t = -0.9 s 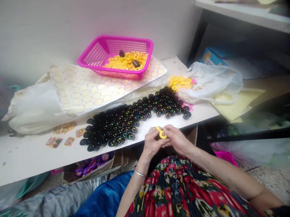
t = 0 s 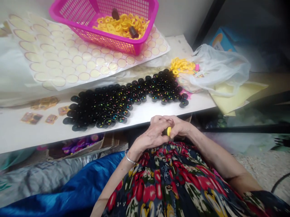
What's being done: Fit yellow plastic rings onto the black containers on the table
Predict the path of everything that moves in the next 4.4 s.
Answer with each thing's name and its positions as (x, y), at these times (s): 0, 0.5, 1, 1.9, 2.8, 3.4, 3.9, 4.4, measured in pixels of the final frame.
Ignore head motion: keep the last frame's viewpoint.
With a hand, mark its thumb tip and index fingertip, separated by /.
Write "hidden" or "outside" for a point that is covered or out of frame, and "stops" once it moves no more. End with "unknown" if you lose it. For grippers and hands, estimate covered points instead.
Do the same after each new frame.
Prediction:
black container: (165, 132) (166, 134) (162, 128) (166, 130) (160, 124) (153, 115) (156, 118) (157, 124)
yellow plastic ring: (169, 131) (171, 133) (167, 127) (171, 130) (166, 123) (156, 113) (159, 117) (161, 124)
left hand: (170, 138)/(177, 129) (175, 141)/(179, 130) (169, 132)/(172, 123) (173, 135)/(174, 123) (168, 130)/(165, 121) (166, 119)/(162, 110) (164, 120)/(164, 114) (166, 132)/(168, 123)
right hand: (172, 138)/(159, 126) (170, 136)/(164, 127) (167, 130)/(165, 124) (174, 128)/(165, 123) (165, 127)/(165, 123) (164, 111)/(161, 109) (155, 124)/(152, 116) (160, 127)/(155, 122)

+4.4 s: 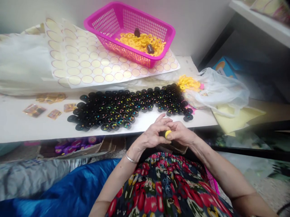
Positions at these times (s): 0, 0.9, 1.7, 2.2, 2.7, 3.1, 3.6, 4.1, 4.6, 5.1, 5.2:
black container: (164, 134) (160, 130) (169, 132) (172, 133) (169, 133) (176, 137) (181, 140) (181, 139) (182, 142) (171, 134) (169, 134)
yellow plastic ring: (168, 134) (166, 130) (174, 132) (174, 130) (174, 131) (179, 133) (187, 141) (184, 140) (186, 145) (174, 134) hidden
left hand: (172, 144)/(175, 135) (167, 137)/(167, 129) (170, 136)/(173, 133) (168, 133)/(172, 129) (172, 137)/(173, 133) (173, 137)/(177, 132) (184, 145)/(183, 141) (183, 143)/(182, 144) (189, 148)/(191, 148) (174, 131)/(177, 121) (174, 119)/(176, 113)
right hand: (167, 137)/(162, 132) (168, 136)/(163, 128) (174, 135)/(171, 132) (177, 131)/(172, 131) (177, 134)/(171, 130) (181, 135)/(177, 137) (189, 138)/(182, 136) (184, 138)/(180, 138) (181, 136)/(175, 143) (171, 136)/(170, 134) (171, 138)/(168, 136)

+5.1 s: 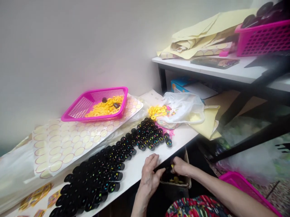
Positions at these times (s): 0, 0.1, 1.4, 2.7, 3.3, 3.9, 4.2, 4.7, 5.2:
black container: (152, 147) hidden hidden (151, 153) (143, 159) (144, 158) stops
left hand: (163, 168)/(161, 155) (156, 155)/(155, 147) (149, 124)/(150, 125) (152, 154)/(152, 153) (145, 160)/(142, 158) (147, 159)/(144, 158) (147, 159)/(144, 158) (148, 160)/(145, 158) (147, 162)/(146, 161)
right hand: (171, 171)/(170, 169) (173, 174)/(170, 172) (169, 113)/(168, 112) (155, 114)/(153, 113) (152, 157)/(151, 152) (176, 135)/(176, 138) (177, 134)/(178, 137) (178, 135)/(177, 137) (143, 158)/(144, 161)

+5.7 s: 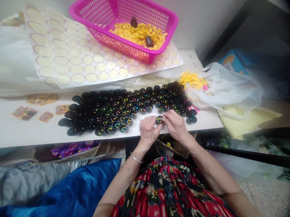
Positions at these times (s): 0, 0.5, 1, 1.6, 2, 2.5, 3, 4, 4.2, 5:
black container: (159, 120) (159, 120) (158, 120) (158, 120) (157, 121) (158, 121) (158, 122) (156, 123) (155, 122) (162, 138)
yellow plastic ring: (166, 119) (166, 119) (166, 120) (161, 119) (159, 119) (160, 119) (159, 119) (157, 121) (156, 119) (165, 136)
left hand: (161, 122)/(158, 121) (161, 122)/(158, 120) (160, 123)/(158, 120) (159, 123)/(158, 121) (159, 123)/(158, 122) (160, 123)/(158, 122) (159, 124)/(159, 122) (157, 114)/(157, 118) (161, 121)/(159, 118) (170, 142)/(169, 134)
right hand: (164, 118)/(162, 119) (165, 122)/(167, 117) (166, 122)/(167, 118) (166, 118)/(164, 120) (162, 117)/(161, 118) (162, 116)/(162, 117) (162, 117)/(161, 118) (157, 115)/(156, 118) (161, 114)/(157, 119) (175, 146)/(166, 128)

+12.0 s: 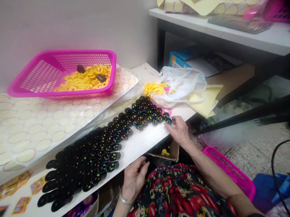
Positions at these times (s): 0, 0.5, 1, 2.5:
black container: (169, 122) (156, 133) stops
left hand: (147, 163)/(146, 160) (158, 136)/(155, 130) (158, 136)/(157, 132) (156, 136)/(156, 133)
right hand: (166, 124)/(170, 119) (165, 126)/(164, 124) (170, 120)/(169, 122) (159, 91)/(162, 88)

